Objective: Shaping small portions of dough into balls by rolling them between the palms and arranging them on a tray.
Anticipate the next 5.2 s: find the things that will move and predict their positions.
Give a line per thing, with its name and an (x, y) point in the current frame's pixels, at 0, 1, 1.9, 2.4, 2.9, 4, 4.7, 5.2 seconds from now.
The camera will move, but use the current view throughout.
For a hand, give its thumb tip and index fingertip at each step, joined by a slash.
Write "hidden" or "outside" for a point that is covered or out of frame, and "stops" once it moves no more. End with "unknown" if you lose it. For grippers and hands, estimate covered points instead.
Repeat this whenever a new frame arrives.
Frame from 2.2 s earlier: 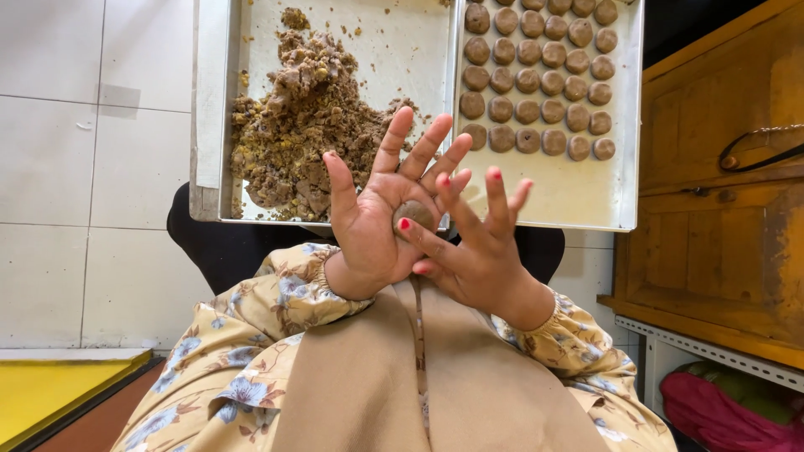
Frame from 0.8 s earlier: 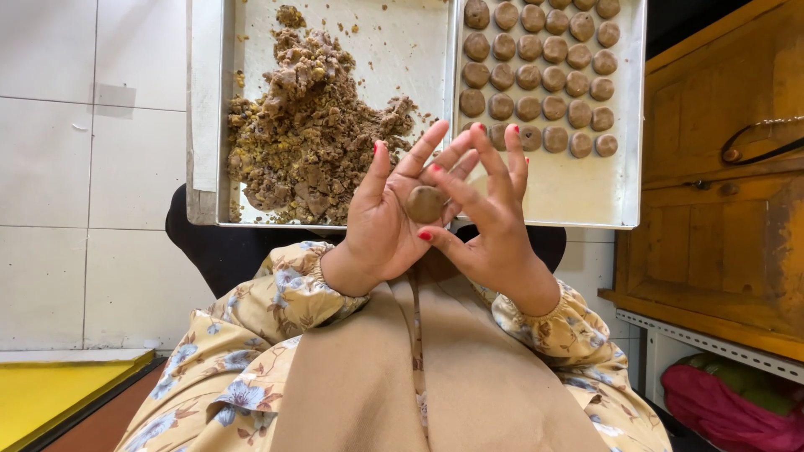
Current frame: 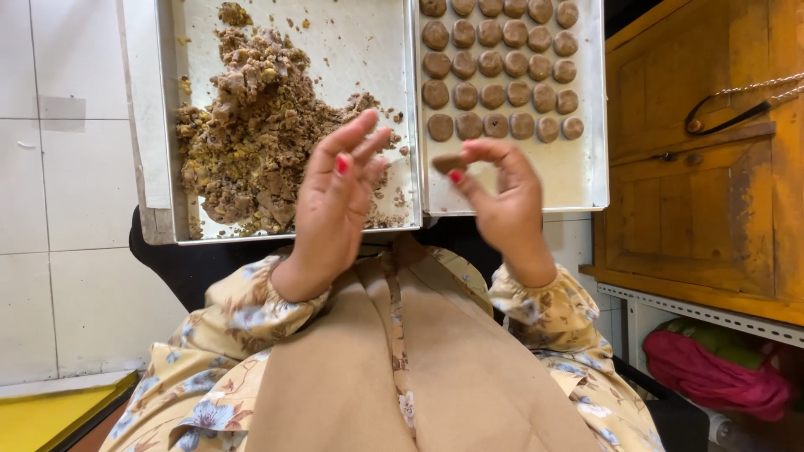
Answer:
left hand: (349, 161)/(365, 131) (320, 174)/(312, 160) (318, 175)/(293, 192) (314, 169)/(279, 121) (307, 166)/(279, 117) (303, 166)/(245, 102) stops
right hand: (454, 174)/(465, 151) (450, 151)/(444, 147) (388, 179)/(394, 150) (331, 202)/(346, 134) (342, 126)/(349, 82) (297, 103)/(265, 61) (368, 175)/(321, 159) (383, 181)/(332, 152)

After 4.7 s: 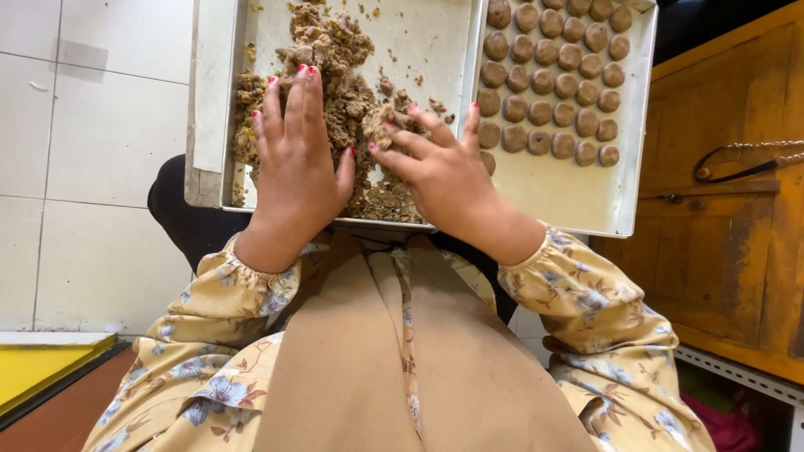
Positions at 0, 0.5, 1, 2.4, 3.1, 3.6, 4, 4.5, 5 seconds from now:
small brown dough portion: hidden hidden hidden hidden (411, 160) (413, 159) (415, 158) (416, 157) (422, 146)
left hand: (353, 150)/(311, 75) (353, 150)/(317, 77) (380, 168)/(330, 80) (374, 167)/(347, 89) (371, 166)/(354, 101) (371, 168)/(354, 101) (371, 167)/(355, 103) (380, 164)/(356, 102) (384, 173)/(363, 106)
right hand: (415, 170)/(373, 148) (427, 179)/(383, 143) (433, 200)/(402, 163) (405, 155)/(397, 138) (413, 169)/(405, 155) (424, 177)/(415, 152) (432, 155)/(423, 115) (418, 159)/(412, 145) (428, 168)/(420, 133)

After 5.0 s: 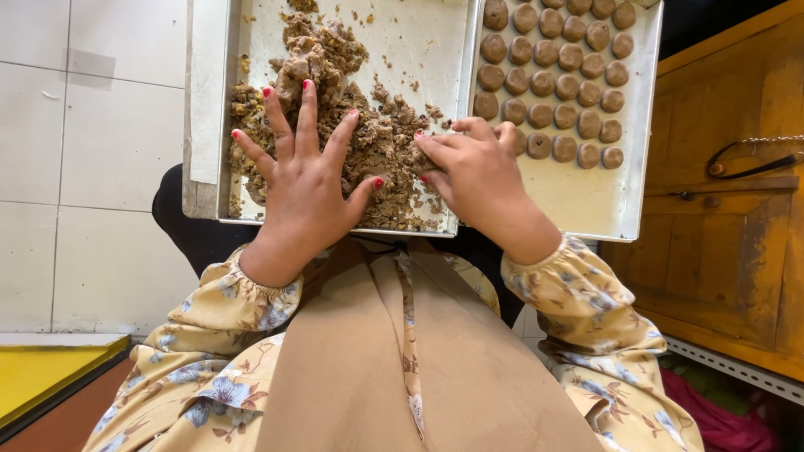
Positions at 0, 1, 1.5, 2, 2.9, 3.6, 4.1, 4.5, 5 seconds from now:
small brown dough portion: (418, 153) (431, 127) (430, 116) (428, 105) (443, 104) (414, 97) (418, 143) (431, 127) (424, 145)
left hand: (379, 180)/(357, 114) (388, 167)/(388, 142) (404, 169)/(401, 136) (409, 187)/(407, 150) (391, 140)/(403, 125) (390, 154)/(391, 132) (404, 153)/(414, 138) (380, 148)/(400, 115) (408, 158)/(412, 155)
right hand: (425, 174)/(417, 139) (432, 137)/(423, 110) (424, 127)/(422, 91) (428, 110)/(418, 93) (448, 112)/(447, 85) (422, 111)/(409, 95) (415, 151)/(404, 136) (459, 117)/(424, 112) (436, 153)/(424, 139)

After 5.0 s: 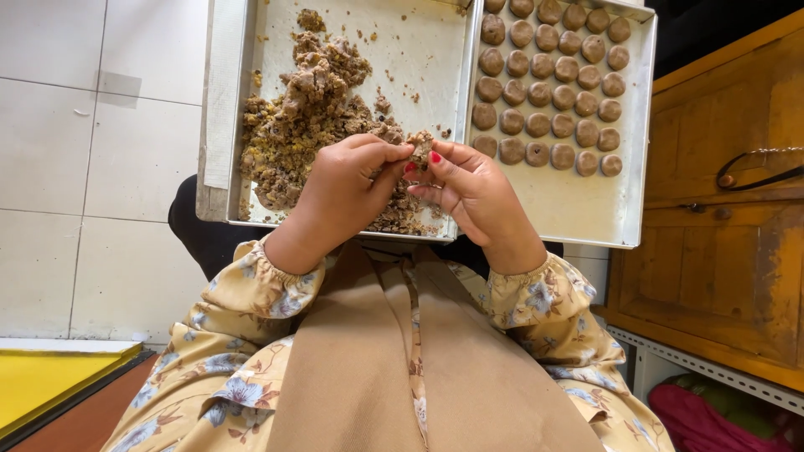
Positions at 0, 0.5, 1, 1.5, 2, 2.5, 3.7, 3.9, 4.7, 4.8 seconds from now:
small brown dough portion: (421, 149) (430, 160) (415, 155) (423, 152) (399, 151) (375, 151) (392, 181) (395, 187) (413, 183) (415, 182)
left hand: (406, 162)/(409, 159) (411, 172)/(417, 152) (398, 150)/(404, 130) (404, 159)/(419, 138) (399, 159)/(406, 155) (355, 104)/(380, 97) (315, 116)/(362, 44) (286, 113)/(332, 37) (315, 114)/(366, 49) (331, 118)/(390, 72)
right hand: (433, 158)/(422, 145) (434, 156)/(431, 134) (408, 181)/(414, 133) (427, 173)/(425, 125) (423, 169)/(424, 150) (384, 193)/(366, 170) (375, 149)/(383, 59) (414, 128)/(413, 46) (423, 134)/(445, 52) (439, 114)/(474, 30)

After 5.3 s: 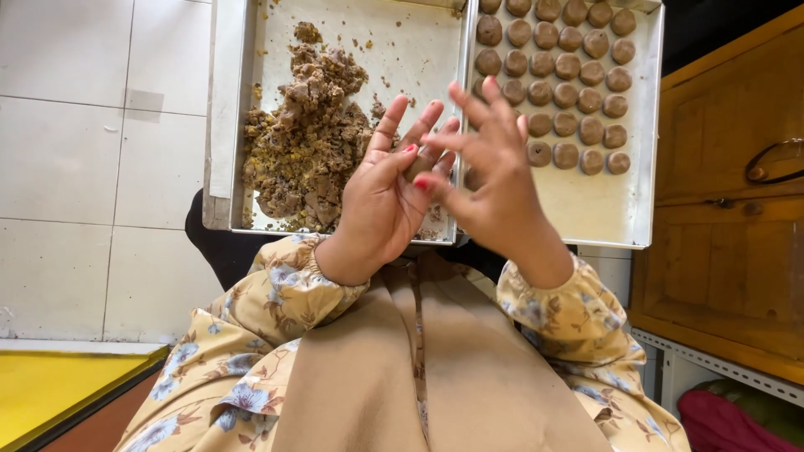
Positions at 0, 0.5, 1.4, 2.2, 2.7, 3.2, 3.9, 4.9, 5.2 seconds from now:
small brown dough portion: (421, 164) (419, 189) (409, 183) (433, 194) (443, 171) (444, 174) hidden (424, 198) (419, 201)
left hand: (414, 151)/(407, 100) (400, 124)/(425, 93) (368, 105)/(420, 94) (396, 122)/(448, 100) (437, 171)/(440, 146) (444, 190)/(445, 158) (381, 119)/(449, 85) (322, 158)/(372, 82) (338, 152)/(383, 89)
right hand: (418, 176)/(423, 142) (434, 158)/(431, 98) (428, 209)/(409, 184) (442, 210)/(439, 182) (436, 193)/(455, 155) (448, 186)/(457, 161) (443, 129)/(447, 49) (441, 111)/(456, 37) (414, 113)/(446, 31)

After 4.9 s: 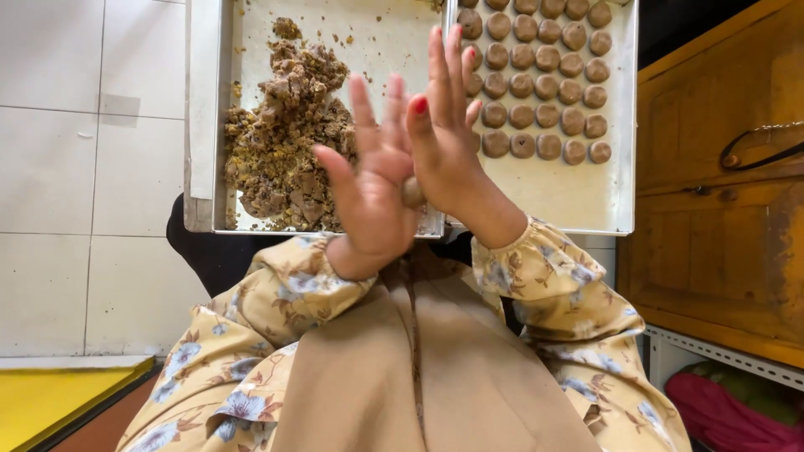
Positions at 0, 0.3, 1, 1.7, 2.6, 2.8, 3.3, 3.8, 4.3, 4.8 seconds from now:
left hand: (309, 153)/(357, 76) (325, 147)/(369, 84) (327, 121)/(378, 75) (330, 113)/(412, 67) (364, 112)/(428, 85) (349, 120)/(424, 87) (334, 130)/(414, 84) (332, 132)/(406, 84) (358, 122)/(441, 88) (362, 114)/(444, 82)
right hand: (427, 102)/(439, 31) (400, 105)/(430, 25) (402, 127)/(415, 51) (409, 163)/(418, 73) (416, 225)/(399, 182) (417, 237)/(402, 186) (404, 260)/(387, 199) (409, 233)/(418, 179) (437, 225)/(420, 182) (433, 232)/(418, 186)

